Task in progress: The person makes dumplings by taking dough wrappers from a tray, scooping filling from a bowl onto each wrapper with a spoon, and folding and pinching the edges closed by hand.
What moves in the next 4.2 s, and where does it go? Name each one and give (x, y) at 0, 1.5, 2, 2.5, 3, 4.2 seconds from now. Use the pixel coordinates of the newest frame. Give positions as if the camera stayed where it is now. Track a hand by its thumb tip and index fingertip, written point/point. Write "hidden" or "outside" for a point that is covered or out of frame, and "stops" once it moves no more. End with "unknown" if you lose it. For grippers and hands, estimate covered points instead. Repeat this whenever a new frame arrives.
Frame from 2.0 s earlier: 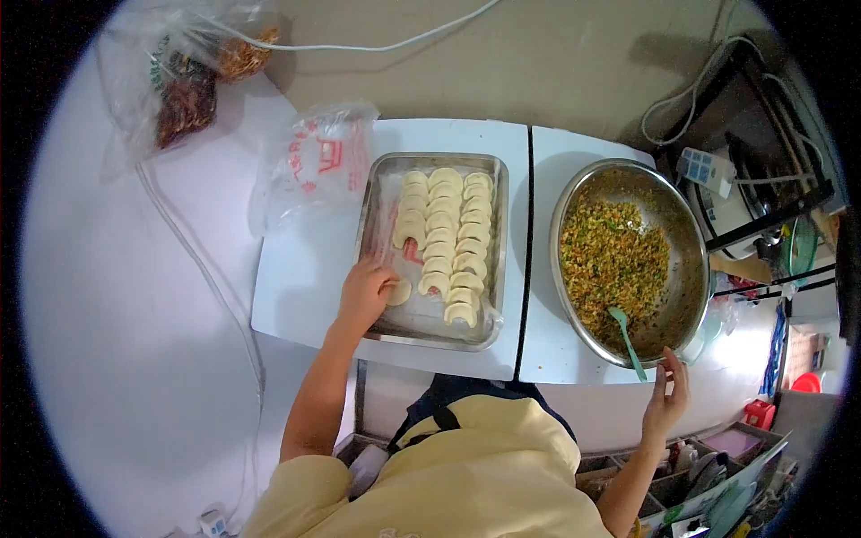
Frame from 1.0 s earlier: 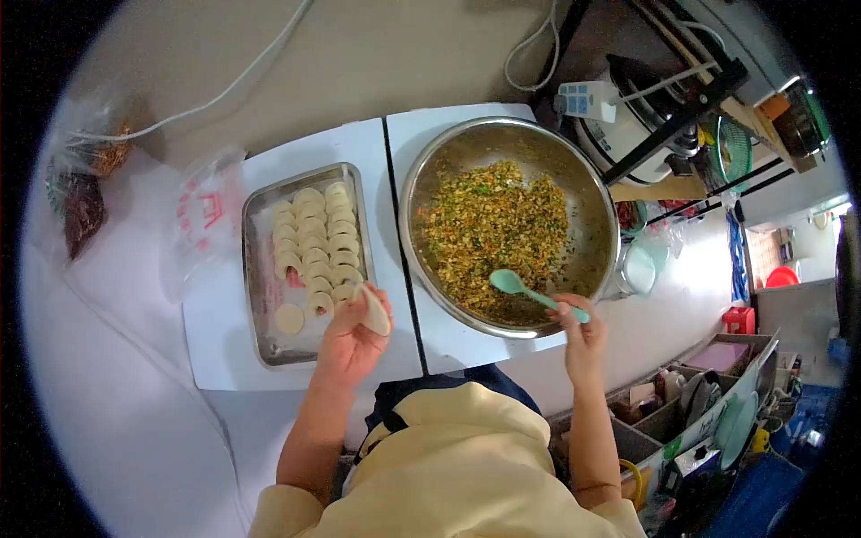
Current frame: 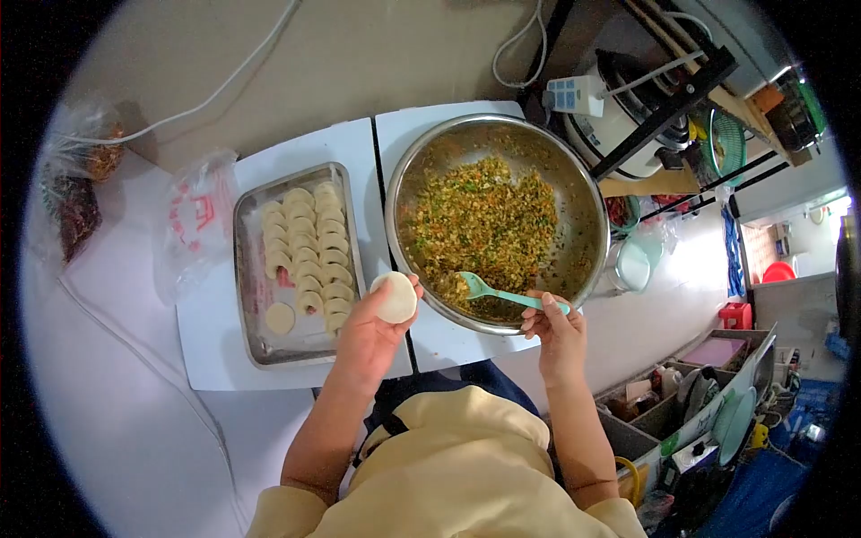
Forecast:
mint green plastic spoon: (511, 297) (528, 298) (528, 306) hidden hidden (541, 326)
round dough wrapper: (394, 297) (469, 260) (489, 283) (517, 309) (524, 319) (532, 329)
left hand: (381, 285)/(396, 275) (458, 248)/(476, 243) (474, 265)/(499, 254) (501, 292)/(533, 280) (534, 358)/(539, 290) (537, 345)/(552, 307)
right hand: (547, 295)/(530, 296) (537, 365)/(540, 340) (534, 340)/(537, 318) (536, 340)/(546, 326) (541, 336)/(550, 325) (544, 337)/(555, 326)

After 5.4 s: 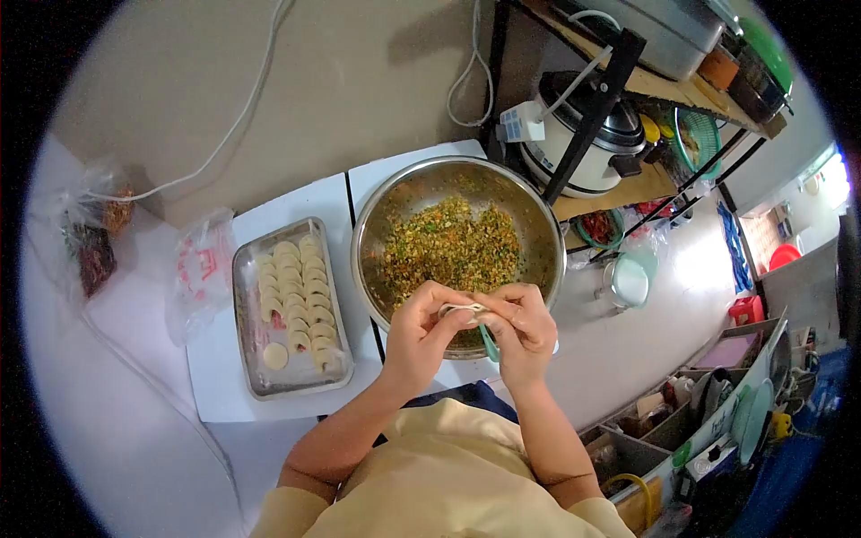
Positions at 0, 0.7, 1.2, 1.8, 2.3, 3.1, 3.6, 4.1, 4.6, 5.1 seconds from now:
round dough wrapper: (463, 311) (457, 327) (454, 334) (460, 317) (461, 314) (461, 327) (460, 340) (465, 318) (456, 322) (449, 309)
left hand: (467, 312)/(466, 304) (477, 336)/(465, 284) (468, 339)/(463, 285) (471, 330)/(479, 313) (472, 327)/(479, 317) (465, 326)/(479, 324) (463, 329)/(478, 330) (461, 323)/(473, 317) (471, 330)/(478, 311) (450, 315)/(462, 305)
right hand: (485, 312)/(486, 305) (478, 323)/(477, 314) (466, 330)/(464, 318) (471, 316)/(469, 307) (471, 310)/(468, 301) (463, 311)/(462, 307) (459, 317)/(459, 315) (477, 298)/(459, 299) (474, 308)/(458, 299) (491, 312)/(483, 336)

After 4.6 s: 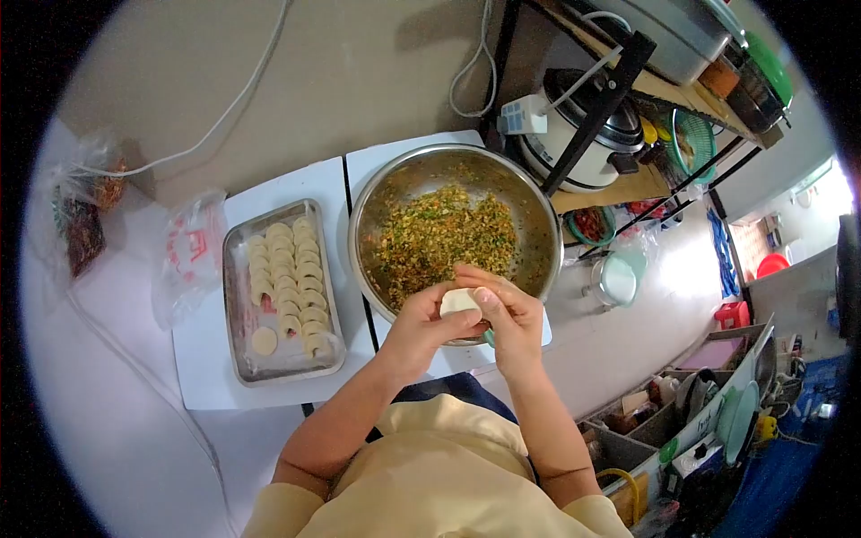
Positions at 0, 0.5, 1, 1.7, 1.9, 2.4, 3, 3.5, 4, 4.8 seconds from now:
round dough wrapper: (460, 304) (453, 291) (455, 295) (459, 296) (456, 293) (451, 292) (428, 297) (382, 322) (328, 341) (290, 339)
left hand: (475, 313)/(481, 294) (454, 297)/(465, 288) (461, 303)/(467, 297) (461, 301)/(465, 291) (457, 298)/(461, 286) (453, 298)/(454, 285) (432, 304)/(438, 297) (374, 328)/(376, 297) (338, 343)/(334, 320) (287, 344)/(279, 335)
right hand: (480, 290)/(463, 280) (495, 295)/(486, 320) (481, 312)/(482, 328) (486, 304)/(484, 327) (486, 304)/(482, 327) (478, 313)/(472, 332) (457, 308)/(456, 327) (399, 317)/(396, 321) (336, 356)/(322, 327) (363, 367)/(355, 351)

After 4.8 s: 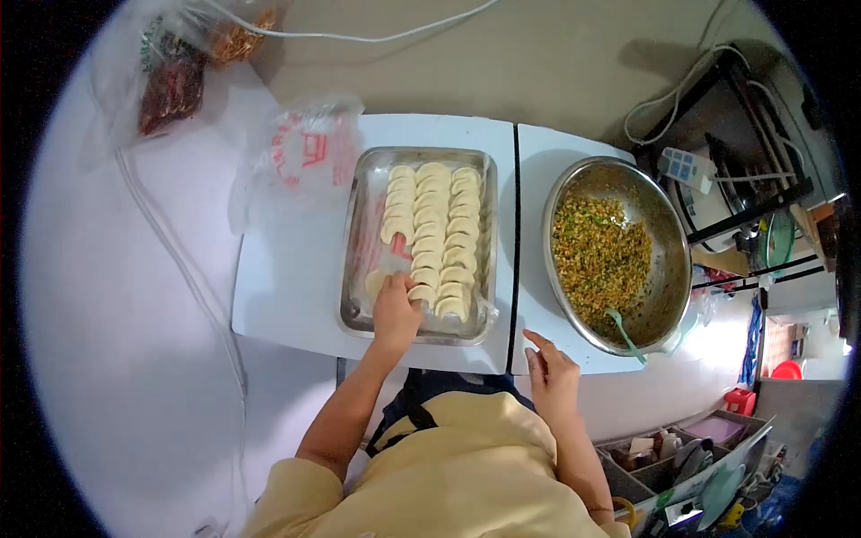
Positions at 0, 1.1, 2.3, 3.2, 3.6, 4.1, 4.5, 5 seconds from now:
mint green plastic spoon: (627, 336) (627, 336) (630, 328) (656, 330) (615, 322) (663, 321) (632, 330) (647, 327)
round dough wrapper: (377, 282) (385, 291) (571, 294) (589, 309) (611, 290) (611, 291) (622, 297) (648, 325)
left hand: (415, 299)/(410, 287) (378, 287)/(377, 277) (583, 283)/(584, 279) (591, 292)/(596, 293) (609, 275)/(621, 280) (611, 279)/(621, 279) (633, 298)/(633, 281) (652, 306)/(658, 307)
right hand: (532, 353)/(530, 334) (679, 356)/(675, 342) (645, 336)/(645, 332) (687, 343)/(673, 338) (607, 379)/(617, 357) (686, 361)/(673, 339) (631, 362)/(636, 342) (656, 349)/(668, 340)

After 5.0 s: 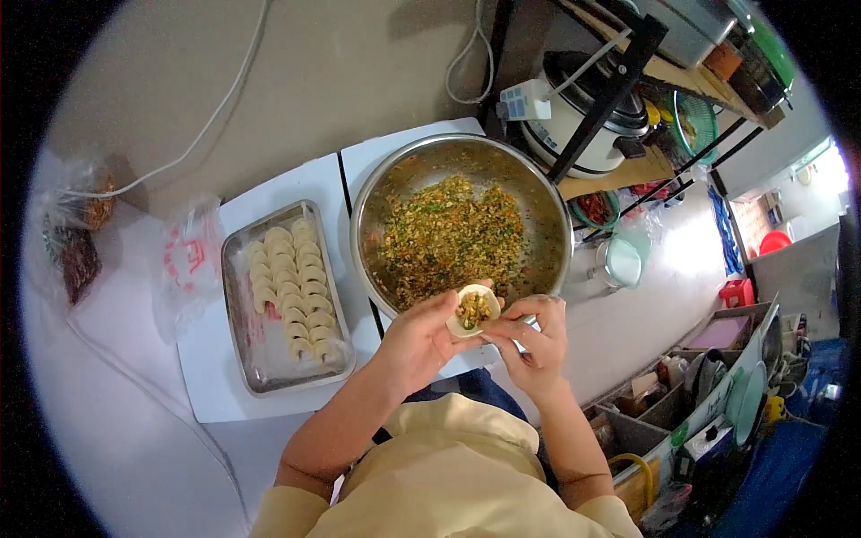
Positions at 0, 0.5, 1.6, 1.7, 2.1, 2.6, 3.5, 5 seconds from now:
round dough wrapper: (472, 311) (480, 334) (477, 344) (477, 343) (487, 338) (489, 327) (485, 337) (474, 338)
left hand: (453, 293)/(484, 284) (487, 363)/(497, 303) (484, 358)/(497, 325) (485, 356)/(498, 325) (479, 343)/(491, 319) (482, 333)/(496, 313) (489, 339)/(488, 329) (494, 346)/(474, 278)
right hand: (488, 336)/(491, 324) (494, 352)/(504, 331) (491, 354)/(500, 337) (491, 353)/(500, 336) (499, 359)/(514, 333) (512, 323)/(511, 317) (506, 332)/(511, 319) (489, 333)/(488, 321)

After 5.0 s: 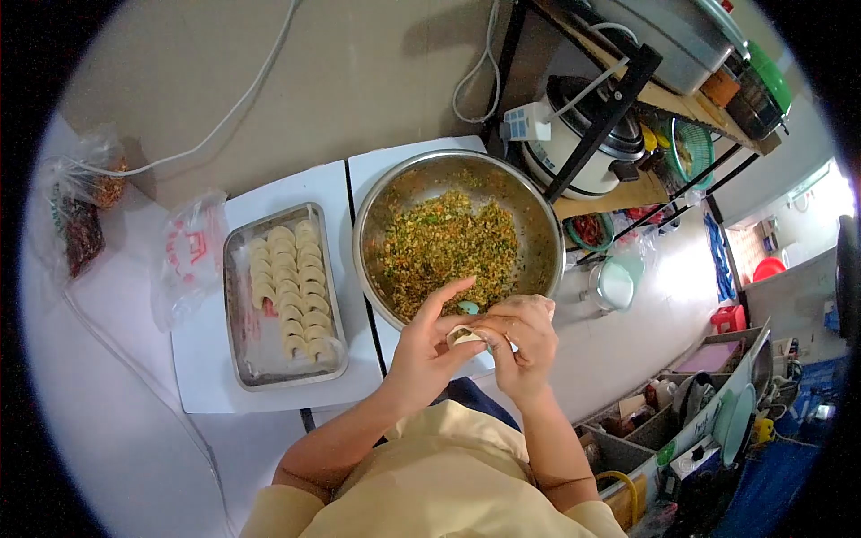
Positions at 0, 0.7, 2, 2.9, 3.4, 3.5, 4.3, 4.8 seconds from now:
round dough wrapper: (465, 338) (464, 326) (473, 320) (473, 320) (461, 319) (459, 323) (408, 316) (361, 337)
left hand: (484, 346)/(469, 282) (481, 331)/(475, 284) (477, 321)/(487, 316) (470, 326)/(480, 317) (472, 332)/(481, 310) (473, 329)/(481, 308) (410, 320)/(419, 312) (355, 341)/(362, 324)
right hand: (480, 333)/(479, 322) (477, 320)/(477, 309) (477, 306)/(476, 300) (486, 295)/(474, 292) (474, 307)/(458, 300) (476, 307)/(458, 295) (432, 325)/(440, 340) (391, 339)/(390, 341)

